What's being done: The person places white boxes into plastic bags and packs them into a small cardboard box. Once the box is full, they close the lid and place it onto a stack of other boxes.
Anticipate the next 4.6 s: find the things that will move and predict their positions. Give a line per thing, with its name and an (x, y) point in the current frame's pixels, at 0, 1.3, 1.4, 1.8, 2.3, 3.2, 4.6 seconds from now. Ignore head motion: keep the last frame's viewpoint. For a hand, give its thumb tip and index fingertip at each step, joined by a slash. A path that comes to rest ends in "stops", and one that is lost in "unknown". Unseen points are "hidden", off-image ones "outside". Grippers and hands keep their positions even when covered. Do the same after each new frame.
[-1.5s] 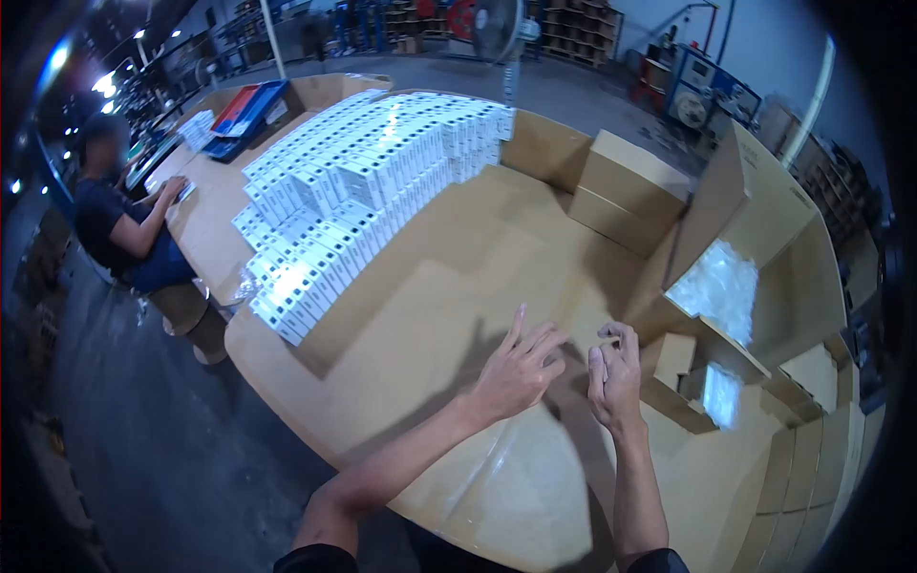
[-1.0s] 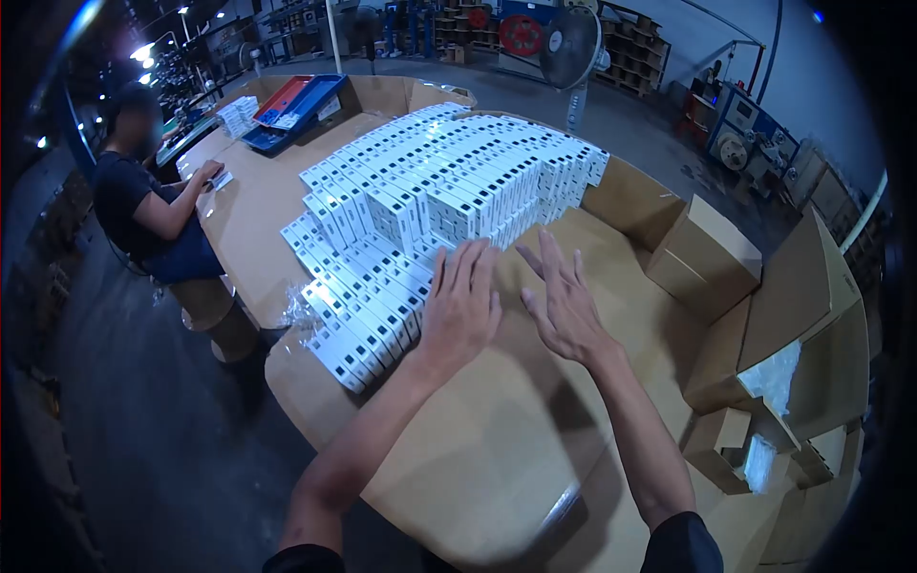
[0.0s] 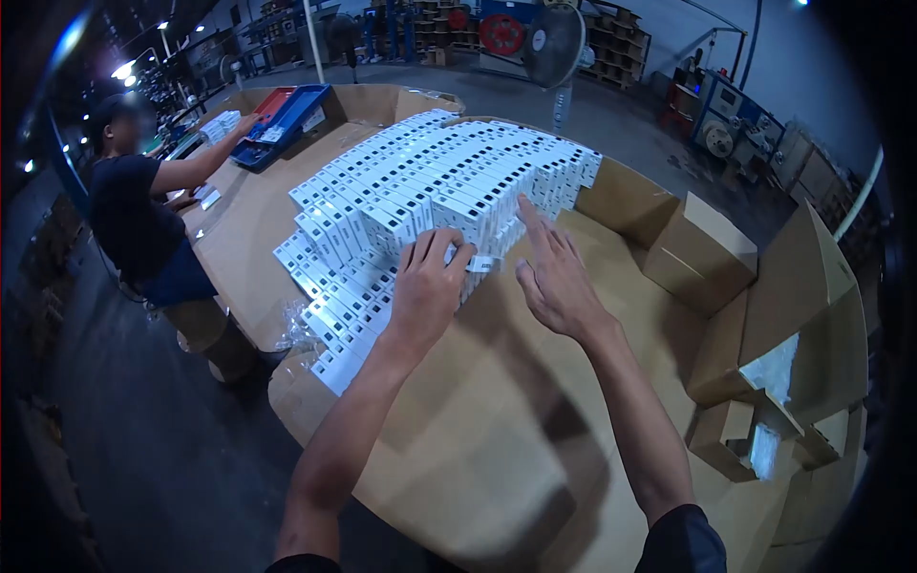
small white product box: (473, 264) (807, 353) (807, 354) (794, 381) (740, 487) (702, 519) (714, 510)
clear plastic bag: hidden (772, 335) (785, 344) (813, 401) (748, 526) (714, 528) (687, 554)
left hand: (459, 275)/(471, 253) (774, 340)/(771, 327) (788, 328)/(783, 321) (824, 380)/(818, 378) (746, 541)/(757, 525) (707, 532)/(698, 510) (690, 556)/(690, 531)
right hand: (523, 265)/(527, 200) (832, 364)/(822, 351) (826, 368)/(822, 353) (814, 410)/(808, 405) (744, 532)/(751, 528) (720, 547)/(710, 542) (757, 526)/(768, 513)

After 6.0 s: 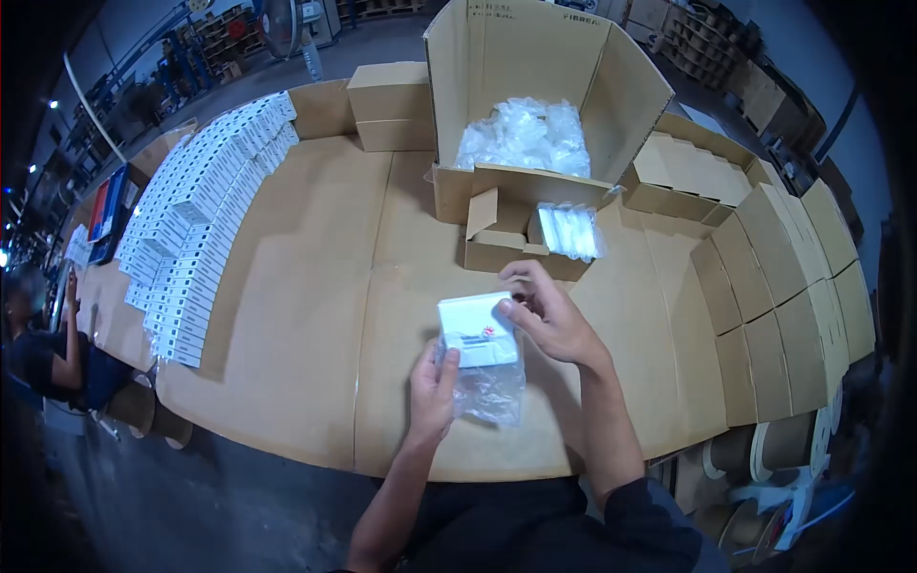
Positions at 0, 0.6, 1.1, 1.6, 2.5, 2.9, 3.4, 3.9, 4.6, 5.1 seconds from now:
small white product box: (477, 331) (474, 329) (481, 345) (484, 351) (489, 352) (489, 347) (535, 205) (536, 216) (536, 226) (543, 224)
clear plastic bag: (483, 380) (473, 365) (479, 335) (484, 345) (489, 352) (489, 347) (536, 202) (536, 213) (536, 223) (543, 224)
left hand: (454, 349)/(462, 334) (425, 336)/(442, 320) (430, 333)/(442, 311) (459, 337)/(468, 328) (474, 363)/(463, 316) (478, 360)/(483, 341) (469, 293)/(479, 239) (468, 284)/(475, 233) (452, 279)/(472, 234) (357, 274)/(360, 257)
right hand: (500, 306)/(504, 286) (507, 331)/(502, 327) (513, 325)/(510, 306) (499, 342)/(490, 335) (499, 367)/(495, 340) (516, 359)/(512, 339) (555, 233)/(566, 232) (543, 244)/(547, 238) (538, 245)/(541, 243) (425, 194)/(421, 191)

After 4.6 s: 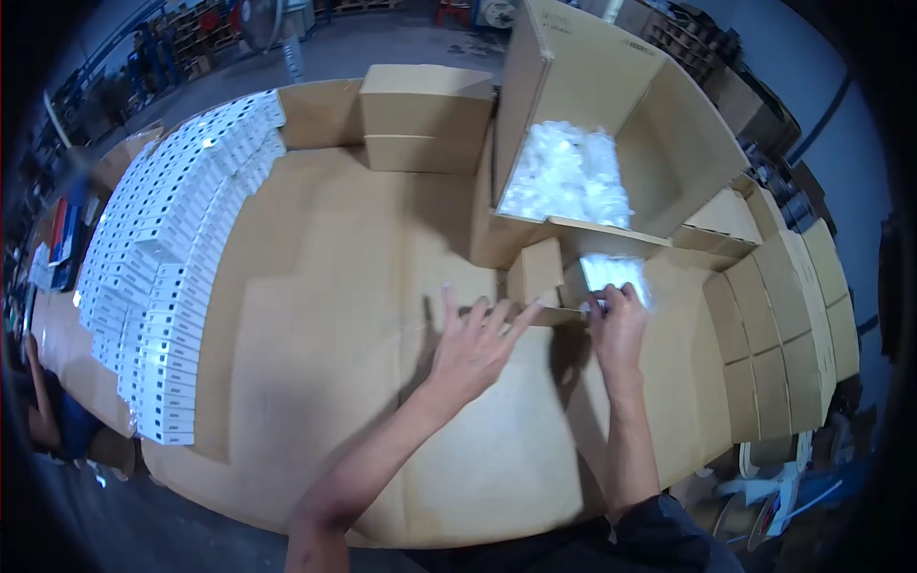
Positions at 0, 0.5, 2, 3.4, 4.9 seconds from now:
small white product box: (160, 249) (160, 249) (217, 240) (609, 133) (612, 372)
clear plastic bag: hidden hidden hidden (585, 160) (586, 438)
left hand: (505, 342)/(538, 298) (395, 344)/(398, 323) (194, 285)/(178, 264) (576, 144)/(563, 141) (565, 436)/(564, 415)
right hand: (593, 301)/(597, 300) (510, 265)/(505, 261) (222, 244)/(229, 200) (611, 170)/(613, 138) (627, 414)/(610, 420)

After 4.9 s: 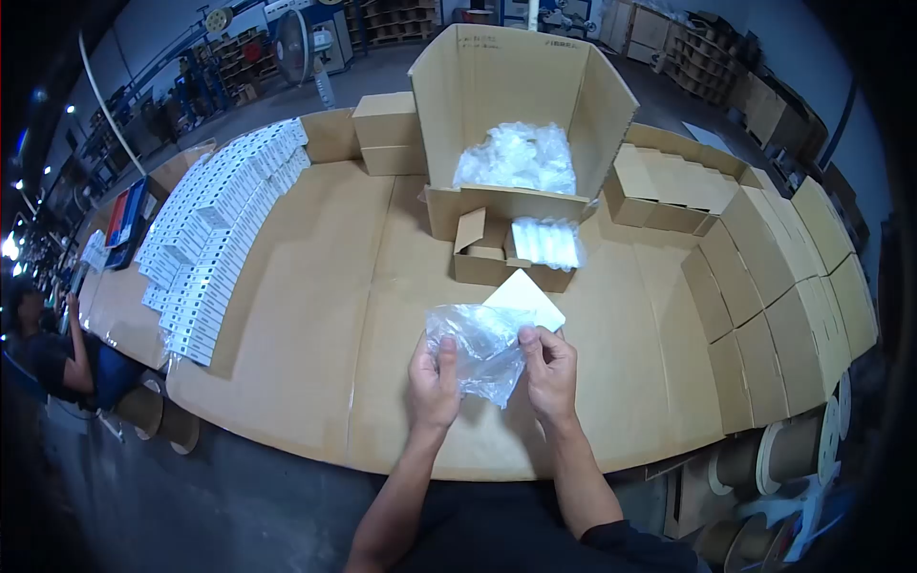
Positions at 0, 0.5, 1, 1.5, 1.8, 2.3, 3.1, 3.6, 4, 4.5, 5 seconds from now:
small white product box: (523, 308) (501, 315) (512, 314) (508, 334) (502, 329) (499, 277) (480, 306) (443, 315) (457, 334) (449, 323) (452, 339)
clear plastic bag: (477, 351) (453, 337) (474, 350) (457, 341) (450, 332) (467, 356) (462, 364) (461, 368) (459, 376) (447, 360) (449, 331)
left hand: (447, 337)/(458, 328) (424, 338)/(404, 323) (470, 345)/(457, 338) (401, 289)/(392, 278) (475, 358)/(457, 330) (474, 384)/(454, 347) (471, 380)/(453, 346) (468, 381)/(450, 344) (433, 351)/(448, 337) (410, 339)/(432, 327) (407, 329)/(419, 306)
right hand: (516, 332)/(509, 343) (491, 349)/(491, 353) (500, 352)/(504, 347) (497, 368)/(502, 364) (500, 360)/(497, 358) (519, 300)/(554, 277) (500, 297)/(516, 282) (463, 303)/(474, 286) (473, 312)/(482, 296) (486, 336)/(486, 332) (468, 354)/(473, 320)

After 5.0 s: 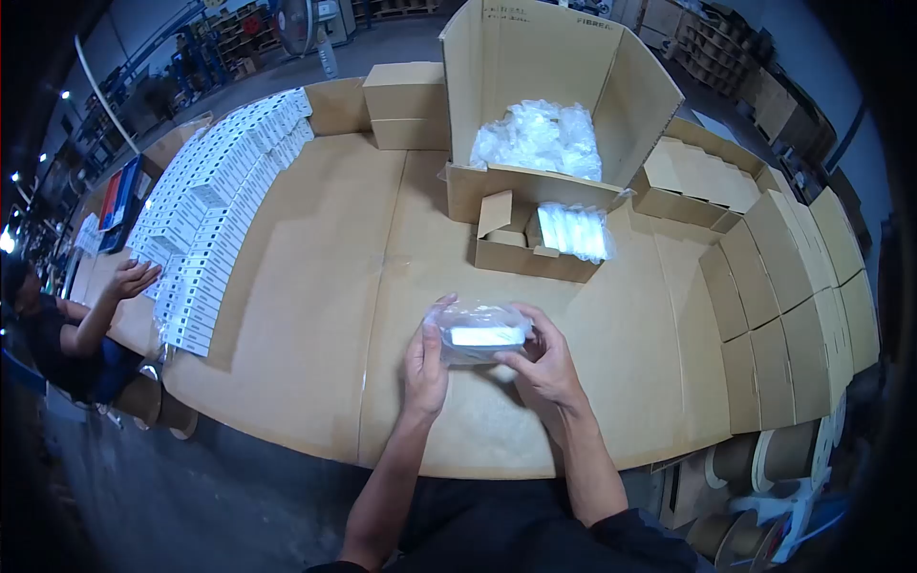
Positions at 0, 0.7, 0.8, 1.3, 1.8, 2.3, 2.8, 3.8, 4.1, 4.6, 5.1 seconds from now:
small white product box: (484, 340) (485, 338) (486, 338) (487, 344) (491, 342) (552, 217) (539, 212) (539, 231) stops
clear plastic bag: (481, 331) (486, 331) (486, 330) (488, 337) (491, 342) (553, 214) (539, 210) (539, 231) stops
small white product box: (186, 347) (186, 347) (186, 347) (186, 347) (186, 347) (186, 347) (186, 347) (186, 347) (186, 347) (190, 350) (204, 372)
left hand: (429, 324)/(440, 296) (461, 327)/(470, 321) (460, 325)/(467, 317) (462, 325)/(459, 301) (478, 352)/(477, 332) (491, 292)/(495, 244) (487, 270)/(479, 228) (268, 368)/(254, 346) (193, 378)/(168, 356) (177, 364)/(166, 343) (195, 396)/(184, 383)
right hand: (496, 353)/(502, 315) (500, 329)/(493, 320) (504, 323)/(496, 315) (496, 362)/(486, 333) (510, 351)/(498, 324) (571, 244)/(580, 233) (544, 229)/(553, 223) (368, 289)/(352, 258) (243, 345)/(211, 322) (200, 362)/(176, 330) (195, 360)/(176, 317)

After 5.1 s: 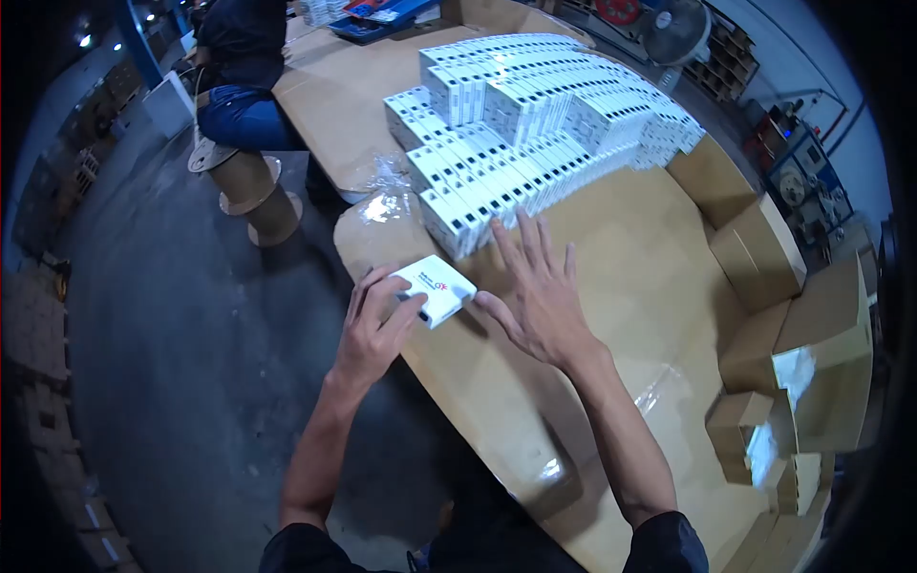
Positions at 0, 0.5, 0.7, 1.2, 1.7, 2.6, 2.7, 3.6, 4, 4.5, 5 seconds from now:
small white product box: (433, 289) (680, 394) (756, 420) (837, 407) (816, 382) (809, 434) (795, 453) (730, 500) (736, 498) (718, 500) (721, 496)
clear plastic bag: hidden hidden hidden (789, 405) (813, 386) (808, 429) (794, 463) (726, 508) (720, 518) (723, 500) (719, 486)
left hand: (409, 315)/(421, 298) (662, 425)/(688, 424) (750, 433)/(768, 432) (784, 417)/(786, 401) (825, 373)/(822, 366) (827, 402)/(831, 384) (807, 447)/(828, 410) (725, 521)/(737, 471) (733, 509)/(724, 505) (747, 479)/(737, 473) (714, 514)/(721, 468)
right hand: (477, 297)/(498, 225) (704, 419)/(700, 400) (765, 442)/(764, 435) (851, 421)/(842, 395) (815, 391)/(817, 384) (819, 442)/(808, 444) (806, 468)/(799, 465) (716, 522)/(727, 520) (720, 522)/(731, 518) (706, 522)/(714, 514) (712, 509)/(711, 507)

